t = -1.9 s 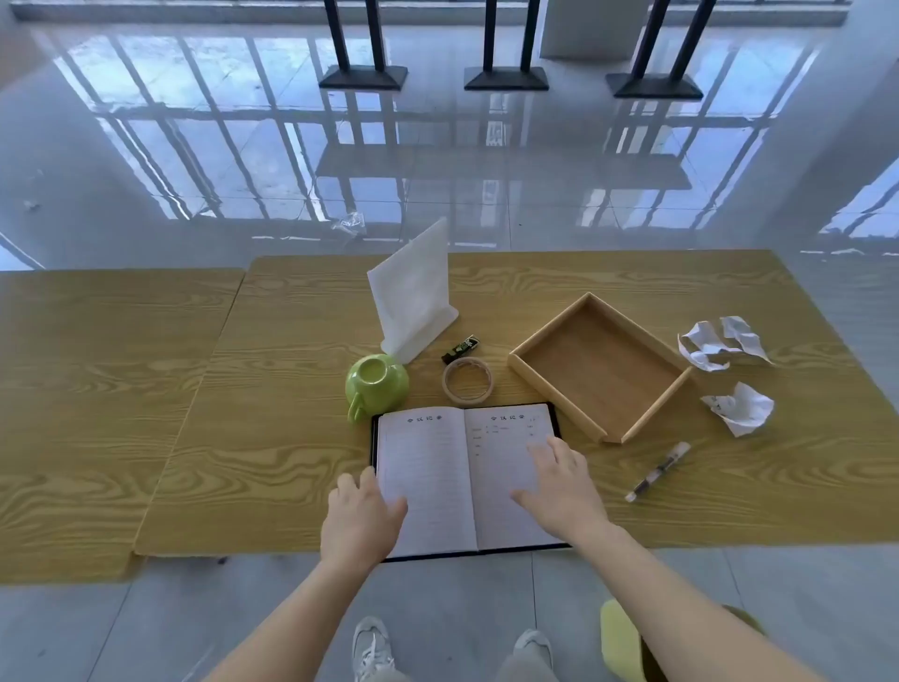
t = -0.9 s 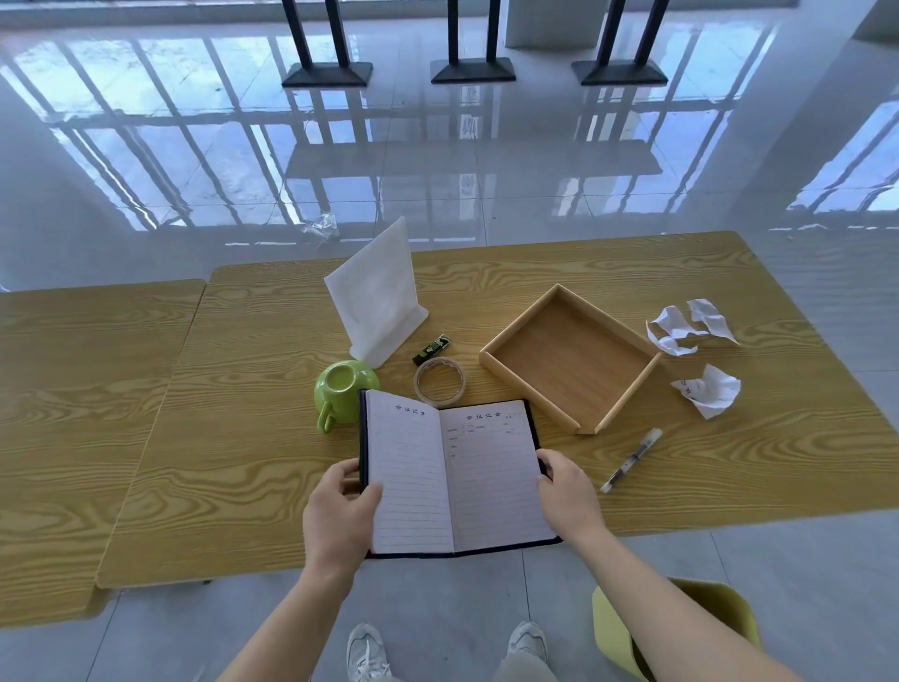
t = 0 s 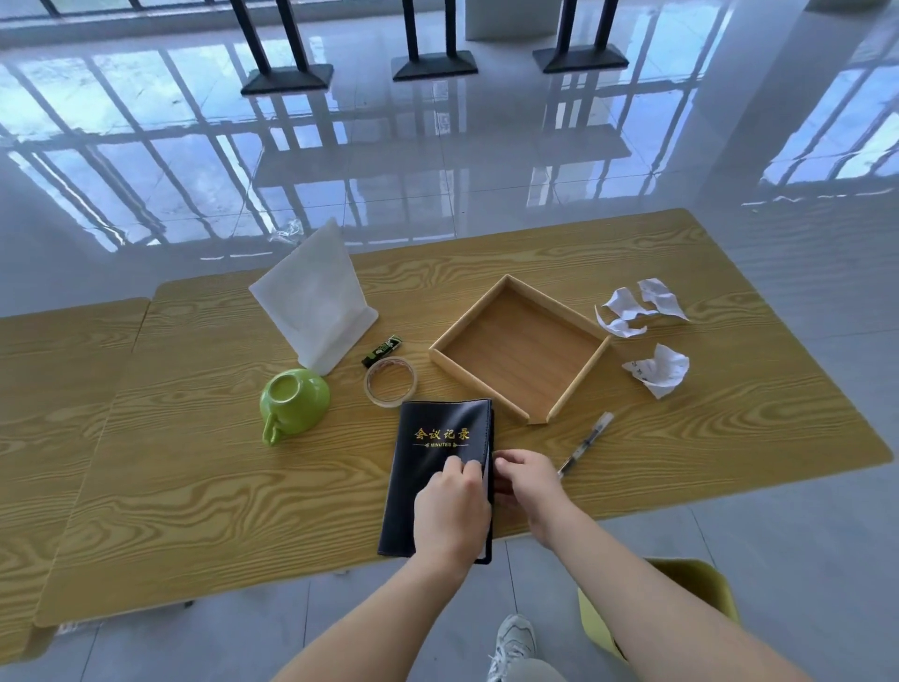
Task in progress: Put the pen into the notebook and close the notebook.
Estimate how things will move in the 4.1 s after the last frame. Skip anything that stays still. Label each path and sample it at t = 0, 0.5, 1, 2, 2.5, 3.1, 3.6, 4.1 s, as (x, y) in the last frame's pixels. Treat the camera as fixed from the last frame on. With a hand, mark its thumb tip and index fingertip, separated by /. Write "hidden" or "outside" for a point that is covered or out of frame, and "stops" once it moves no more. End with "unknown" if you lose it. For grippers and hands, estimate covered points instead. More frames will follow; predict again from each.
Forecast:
black notebook: (440, 478) (444, 471) (441, 471) (442, 470) (434, 470) (439, 472) (409, 473) (404, 474)
pen: (586, 443) (586, 443) (581, 447) (581, 465) (585, 467) (520, 467) (429, 466) hidden
left hand: (477, 477)/(475, 479) (481, 531)/(471, 493) (457, 551)/(447, 488) (495, 475)/(454, 430) (477, 475)/(460, 437) (419, 458)/(435, 431) (356, 462)/(369, 412) (354, 469)/(360, 416)
right hand: (498, 464)/(483, 460) (498, 457)/(489, 445) (575, 429)/(583, 435) (579, 457)/(588, 451) (582, 461)/(589, 452) (521, 468)/(521, 454) (431, 465)/(429, 464) (417, 471)/(393, 461)

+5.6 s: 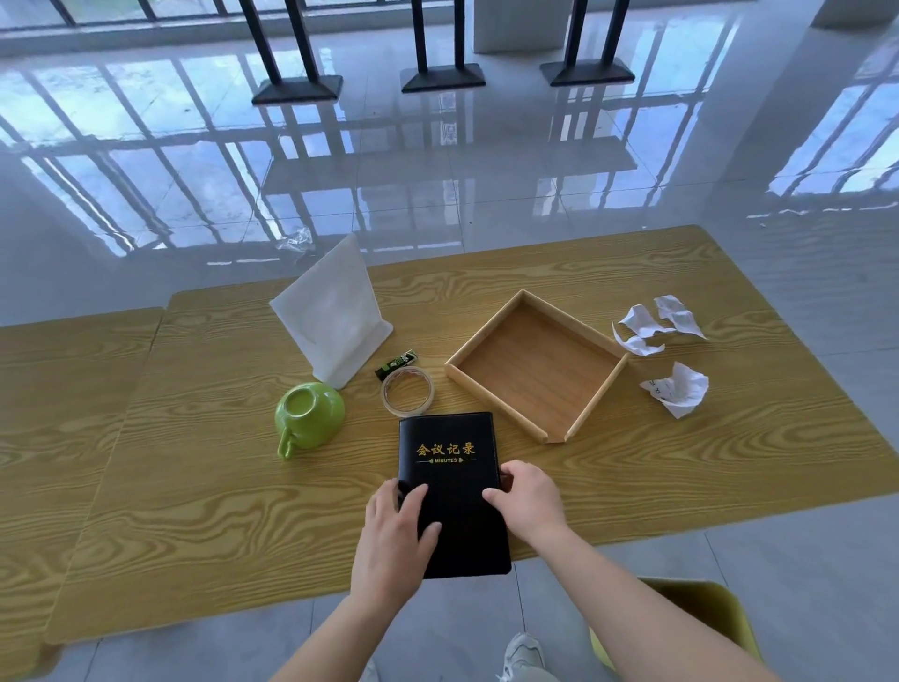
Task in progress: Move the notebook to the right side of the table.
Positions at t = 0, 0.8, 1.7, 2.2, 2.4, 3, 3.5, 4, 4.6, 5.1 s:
black notebook: (452, 492) (446, 496) (460, 472) (497, 450) (509, 432) (518, 379) (607, 343) (755, 338) (779, 364) (766, 345)
left hand: (437, 519)/(421, 480) (439, 530)/(415, 481) (455, 509)/(427, 457) (492, 486)/(455, 425) (500, 464)/(468, 402) (501, 399)/(487, 337) (596, 360)/(579, 304) (753, 355)/(729, 299) (780, 390)/(761, 347) (773, 404)/(786, 357)
right hand: (485, 485)/(500, 466) (482, 492)/(491, 477) (499, 469)/(501, 457) (538, 448)/(542, 433) (550, 433)/(556, 420) (556, 391)/(565, 380) (643, 353)/(649, 342) (795, 348)/(797, 338) (815, 372)/(809, 364) (802, 374)/(800, 332)

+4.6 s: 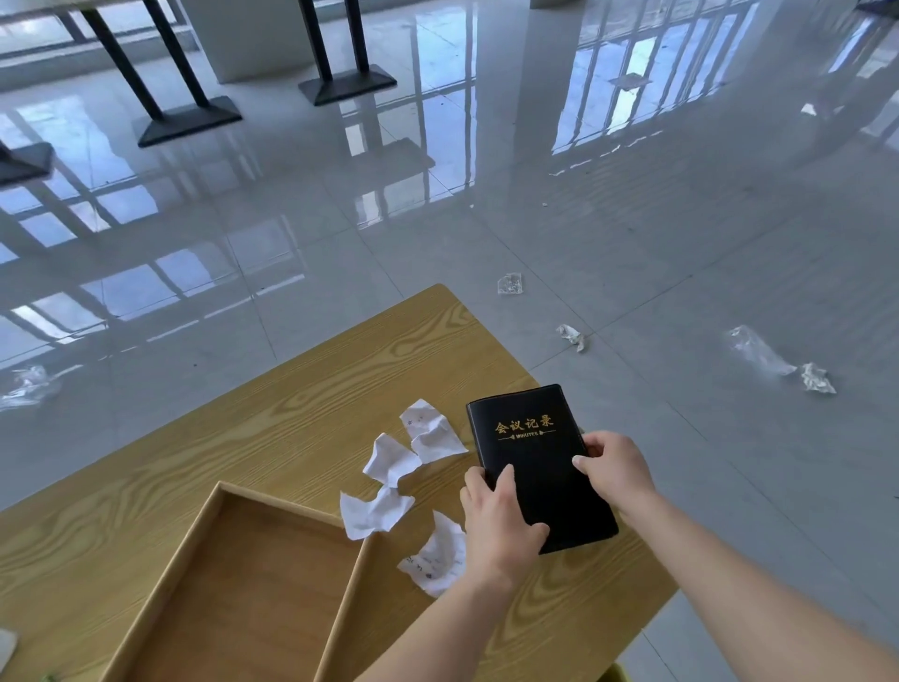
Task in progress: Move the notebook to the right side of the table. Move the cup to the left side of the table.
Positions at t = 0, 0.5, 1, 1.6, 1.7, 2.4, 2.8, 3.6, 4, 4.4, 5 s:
black notebook: (539, 467) (519, 453) (514, 444) (496, 406) (492, 401) (469, 378) (470, 378) (467, 352) stops
left hand: (541, 521)/(512, 462) (541, 538)/(538, 469) (536, 521)/(530, 459) (528, 472)/(514, 414) (524, 464)/(510, 408) (502, 433)/(487, 382) (503, 430)/(488, 381) (384, 465)/(361, 417) (272, 549)/(233, 496) outside outside
right hand: (577, 460)/(570, 448) (562, 475)/(545, 426) (564, 483)/(542, 450) (549, 428)/(526, 407) (545, 420)/(522, 399) (508, 394)/(499, 378) (508, 395)/(500, 378) (423, 425)/(410, 396) (303, 503)/(288, 464) outside/(72, 650) outside

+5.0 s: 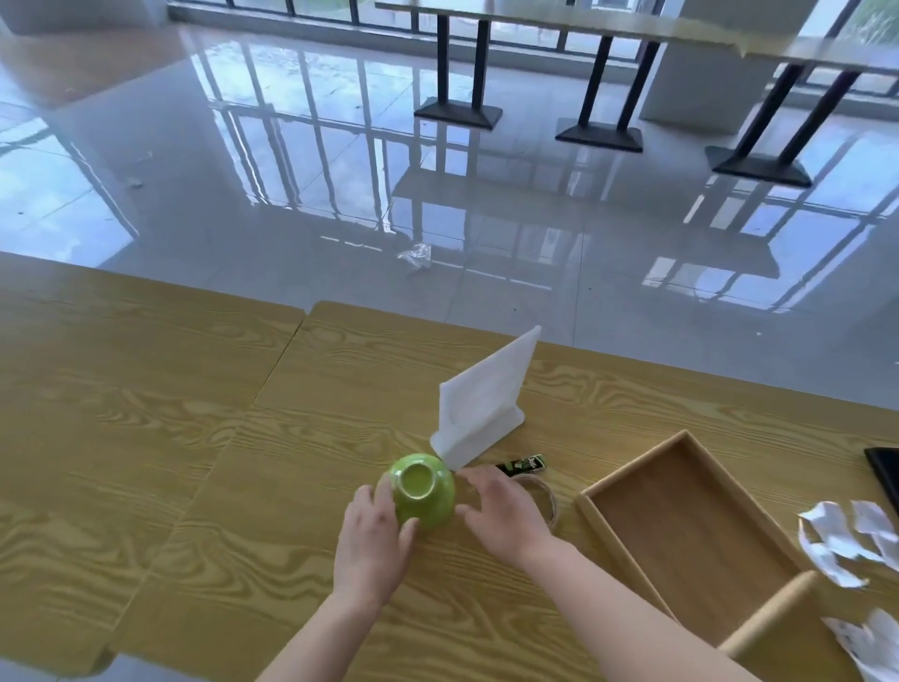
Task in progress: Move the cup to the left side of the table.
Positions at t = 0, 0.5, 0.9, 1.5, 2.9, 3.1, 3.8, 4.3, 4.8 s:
green cup: (420, 491) (420, 501) (450, 515) (447, 525) (301, 519) (263, 516) (220, 513) stops
left hand: (416, 520)/(389, 473) (390, 519)/(399, 479) (421, 550)/(441, 550) (411, 564)/(419, 539) (260, 573)/(251, 514) (218, 571)/(211, 510) (175, 566)/(164, 512) (174, 568)/(154, 514) (178, 562)/(148, 517)
right hand: (457, 507)/(454, 471) (436, 512)/(441, 467) (450, 484)/(450, 459) (472, 490)/(463, 473) (329, 504)/(314, 483) (290, 498)/(282, 475) (243, 492)/(233, 482) (242, 492)/(235, 476) (242, 491)/(244, 472)

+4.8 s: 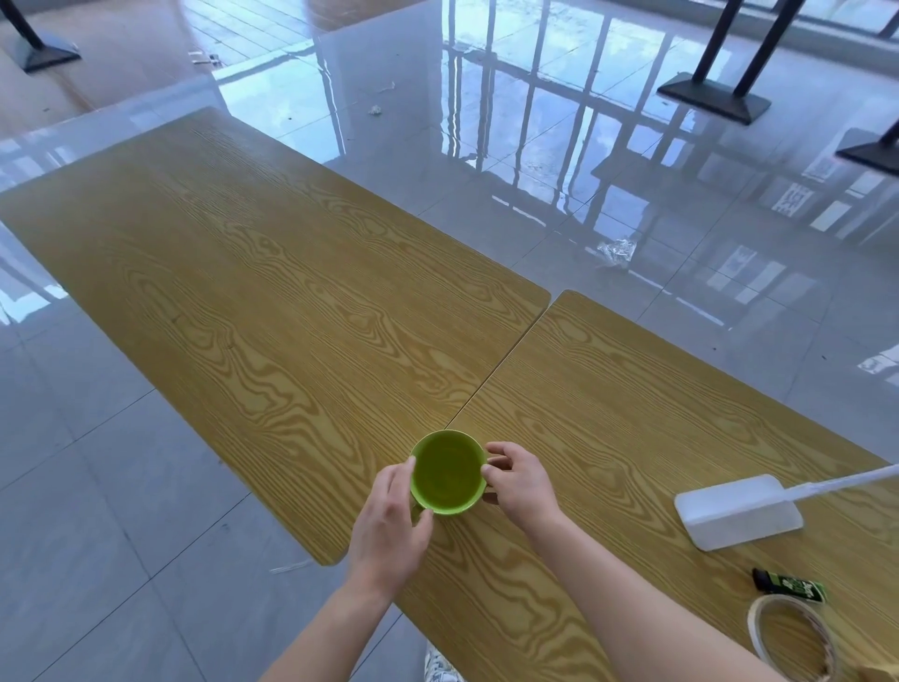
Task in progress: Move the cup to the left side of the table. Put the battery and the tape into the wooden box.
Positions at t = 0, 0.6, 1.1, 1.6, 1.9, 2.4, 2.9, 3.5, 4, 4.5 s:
white sign stand: (767, 503) (767, 503) (767, 503) (770, 502) (750, 517) (688, 490) (617, 434) (596, 386) (595, 354) (594, 343)
wooden box: outside outside outside outside outside (880, 664) (789, 566) (733, 483) (704, 435) (708, 424)
roll of clear tape: (792, 640) (792, 640) (792, 640) (792, 640) (792, 640) (693, 582) (629, 528) (589, 482) (561, 464) (561, 464)
black and green battery: (788, 585) (788, 585) (788, 585) (788, 585) (788, 585) (750, 535) (675, 476) (628, 437) (604, 416) (602, 412)
left hand: (432, 513)/(415, 459) (549, 515)/(544, 457) (782, 557)/(745, 464) (772, 535)/(790, 550) (754, 562)/(779, 544) (681, 527)/(697, 516) (607, 467)/(607, 461) (571, 397)/(575, 401) (573, 362)/(569, 373) (574, 352)/(578, 338)
right hand: (486, 466)/(485, 446) (598, 510)/(599, 487) outside outside outside outside (780, 658)/(720, 618) (726, 563)/(670, 529) (692, 508)/(644, 481) (681, 492)/(647, 457)

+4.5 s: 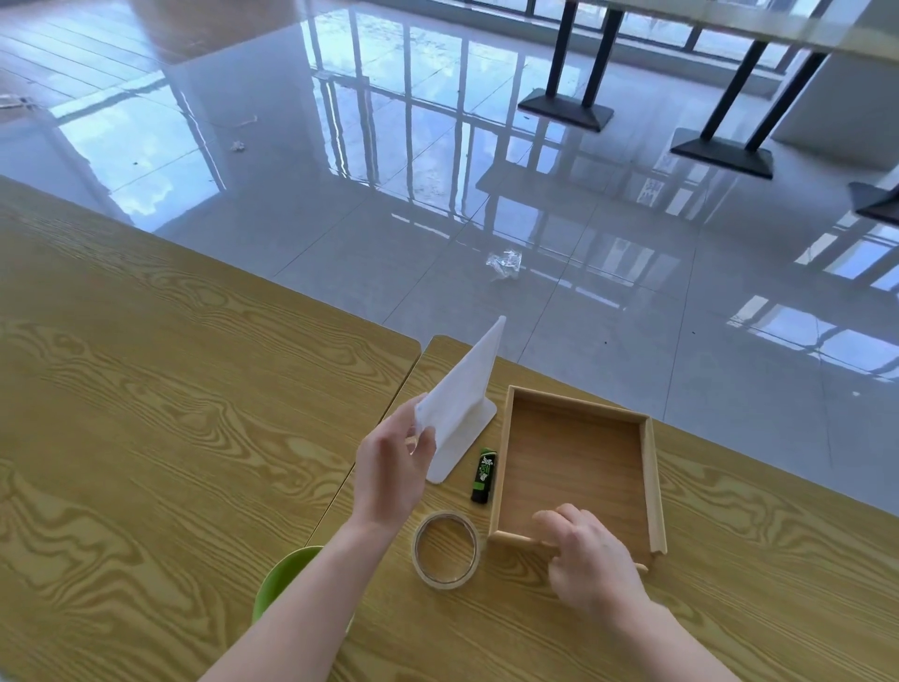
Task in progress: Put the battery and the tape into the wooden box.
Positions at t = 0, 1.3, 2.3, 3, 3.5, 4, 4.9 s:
white sign stand: (461, 401) (435, 368) (430, 361) stops
roll of clear tape: (445, 548) (445, 548) (445, 548) (451, 547) (448, 544) (448, 538) (522, 473)
black and green battery: (483, 475) (483, 475) (483, 475) (478, 482) (473, 460) (472, 453) (528, 425)
left hand: (428, 430)/(429, 413) (400, 366)/(414, 363) (392, 358)/(403, 398) (474, 572)/(430, 497) (468, 567)/(427, 491) (471, 554)/(422, 484) (545, 497)/(507, 423)
right hand: (566, 552)/(530, 518) (442, 278)/(454, 306) (433, 265)/(445, 298) (475, 485)/(475, 469) (483, 470)/(477, 461) (472, 467)/(474, 446) (534, 467)/(535, 456)

